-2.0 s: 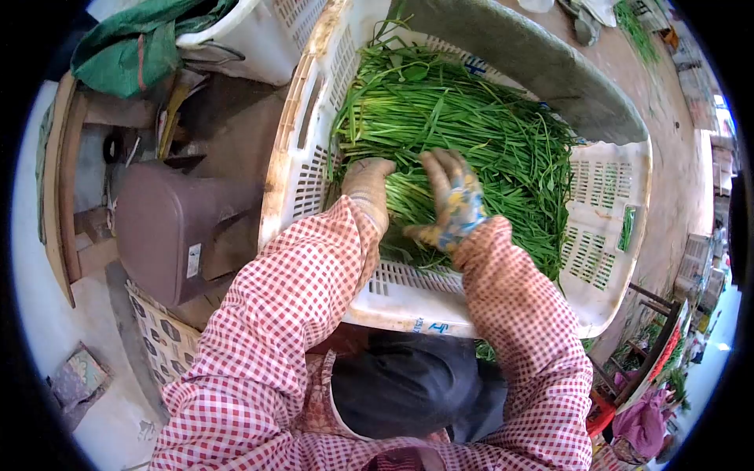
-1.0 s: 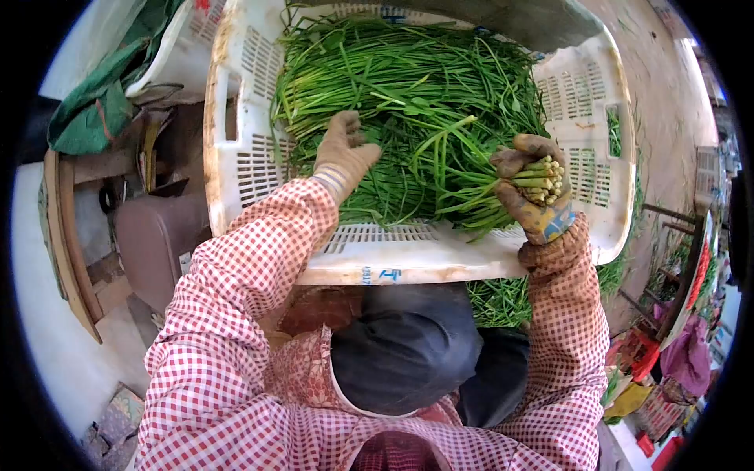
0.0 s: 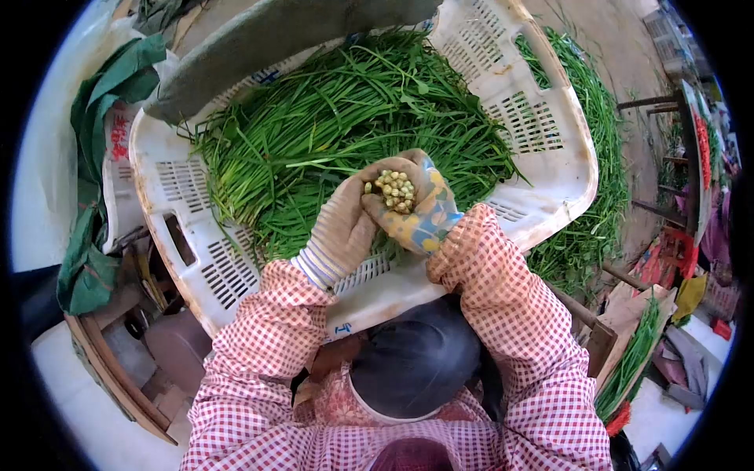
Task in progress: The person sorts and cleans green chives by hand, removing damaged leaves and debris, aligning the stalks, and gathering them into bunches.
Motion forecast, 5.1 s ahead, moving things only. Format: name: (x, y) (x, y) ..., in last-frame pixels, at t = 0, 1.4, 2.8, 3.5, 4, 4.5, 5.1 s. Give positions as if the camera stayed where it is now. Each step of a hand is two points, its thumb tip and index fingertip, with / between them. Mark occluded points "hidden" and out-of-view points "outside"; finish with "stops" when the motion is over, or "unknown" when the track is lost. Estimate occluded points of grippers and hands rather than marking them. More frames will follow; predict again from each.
bunch of green chives: (395, 200) (670, 315) (570, 465) hidden (615, 457) (569, 454) (580, 455)
left hand: (385, 204)/(384, 165) (334, 226)/(324, 164) outside/(616, 437) (660, 402)/(667, 378) (611, 462)/(641, 428) (599, 458)/(629, 427) (632, 401)/(631, 391)

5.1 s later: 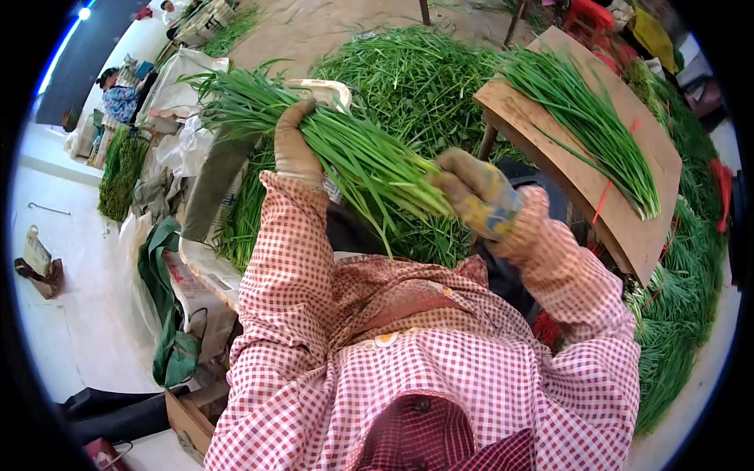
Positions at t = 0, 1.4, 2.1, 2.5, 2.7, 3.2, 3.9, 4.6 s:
bunch of green chives: (324, 141) (335, 136) (295, 156) (281, 140) (278, 129) (214, 116) (281, 207) (389, 254)
left hand: (307, 102)/(317, 100) (280, 116)/(295, 106) (249, 141)/(248, 122) (269, 137)/(274, 118) (279, 119)/(279, 97) (188, 96)/(199, 89) (243, 227)/(252, 195) (371, 301)/(401, 245)
right hand: (437, 181)/(440, 179) (383, 164)/(380, 164) (542, 168)/(532, 181) (388, 179)/(393, 155) (392, 169)/(393, 153) (437, 179)/(438, 166) (434, 147)/(374, 138) (450, 209)/(417, 162)

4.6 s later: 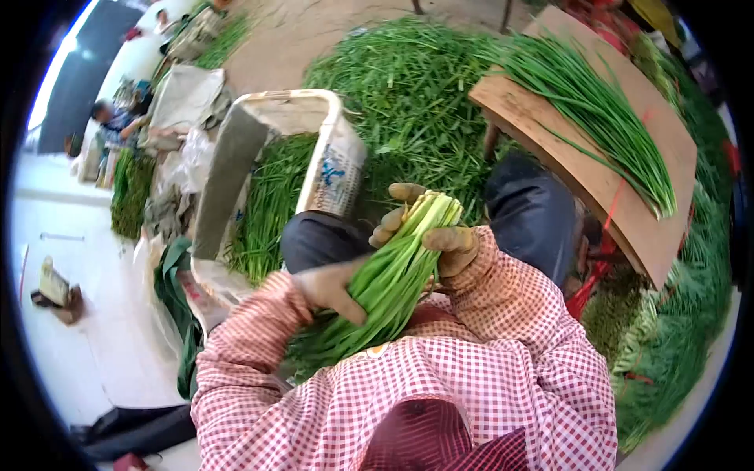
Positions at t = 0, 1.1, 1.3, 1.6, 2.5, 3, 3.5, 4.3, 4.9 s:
bunch of green chives: (379, 283) (375, 265) (375, 264) (371, 263) (393, 259) (398, 259) (372, 259) (369, 277) (366, 239)
left hand: (366, 327)/(397, 265) (375, 288)/(374, 269) (361, 283)/(377, 266) (346, 276)/(379, 264) (393, 303)/(379, 271) (389, 312)/(379, 275) (359, 310)/(372, 272) (349, 306)/(388, 282) (244, 267)/(249, 193)
right hand: (438, 237)/(401, 184) (399, 227)/(394, 201) (401, 235)/(393, 201) (391, 243)/(383, 207) (391, 227)/(392, 202) (430, 172)/(432, 170) (426, 84)/(423, 86) (371, 216)/(349, 166) (484, 8)/(451, 23)

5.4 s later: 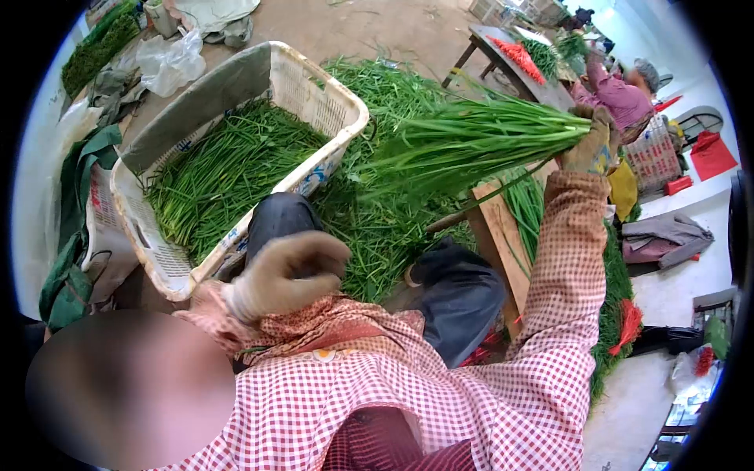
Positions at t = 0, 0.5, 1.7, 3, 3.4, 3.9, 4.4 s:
bunch of green chives: (483, 141) (457, 179) (431, 125) (437, 204) (488, 124) (414, 186) (553, 248)
left hand: (333, 286)/(344, 261) (457, 294)/(491, 294) (474, 200)/(492, 189) (446, 247)/(473, 217) (365, 277)/(378, 269) (450, 182)/(497, 193) (539, 183)/(547, 187)
right hand: (589, 106)/(587, 106) (505, 124)/(514, 113) (473, 239)/(506, 187) (507, 214)/(501, 171) (555, 146)/(562, 120) (500, 219)/(503, 180) (577, 289)/(559, 283)

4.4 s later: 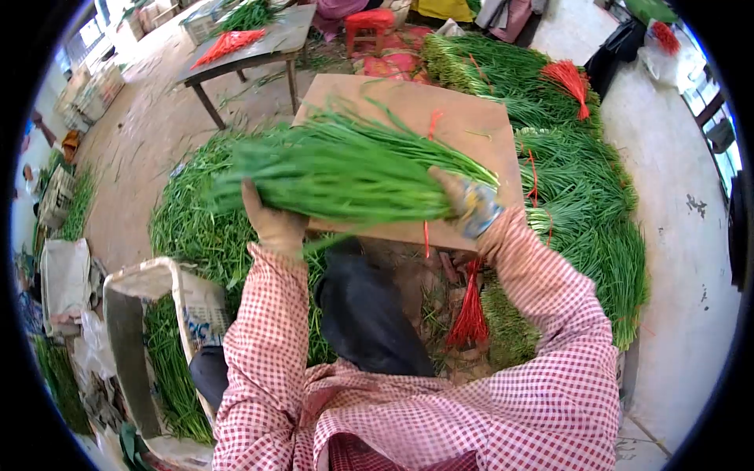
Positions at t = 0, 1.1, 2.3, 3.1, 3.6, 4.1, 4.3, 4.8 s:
white plastic crate: (165, 359) (165, 359) (174, 378) (181, 374) (188, 386) (188, 395) stops
bunch of green chives: (348, 183) (360, 163) (304, 169) stops
left hand: (241, 178)/(272, 151) (438, 197)/(441, 143) (225, 458)/(217, 459) (198, 459)/(196, 466) stops
right hand: (435, 168)/(418, 180) (480, 186)/(462, 153) (231, 221)/(202, 188) (186, 398)/(172, 403) (203, 419)/(191, 424) (202, 423)/(195, 425) (206, 423)/(194, 425) (202, 418)/(188, 423)

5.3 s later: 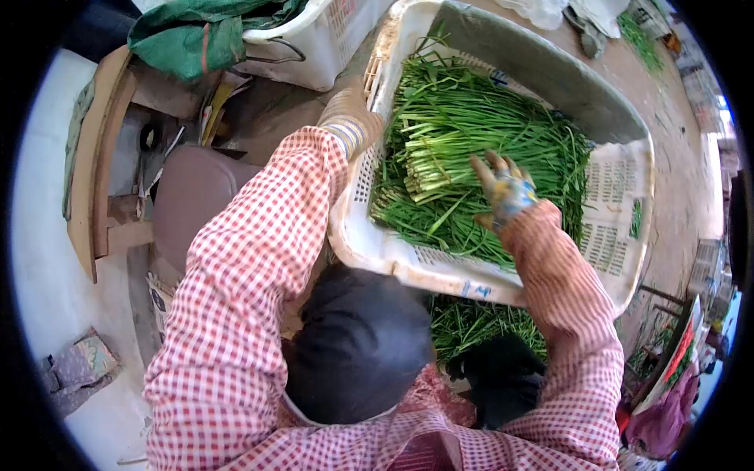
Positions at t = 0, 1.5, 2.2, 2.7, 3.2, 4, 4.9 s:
white plastic crate: (489, 159) (510, 189) (501, 174) stops
bunch of green chives: (471, 159) (500, 158) (505, 149) (515, 163) (523, 158) (619, 247) (618, 362)
left hand: (370, 116)/(355, 83) (437, 166)/(426, 120) (461, 198)/(452, 163) (463, 171)/(448, 150) (478, 192)/(473, 130) (476, 184)/(468, 143) (554, 439)/(551, 426)
right hand: (480, 212)/(478, 161) (513, 278)/(529, 260) (488, 155)/(464, 163) (495, 182)/(488, 182) (499, 178)/(491, 177) (647, 332)/(627, 304) (576, 461)/(581, 434)

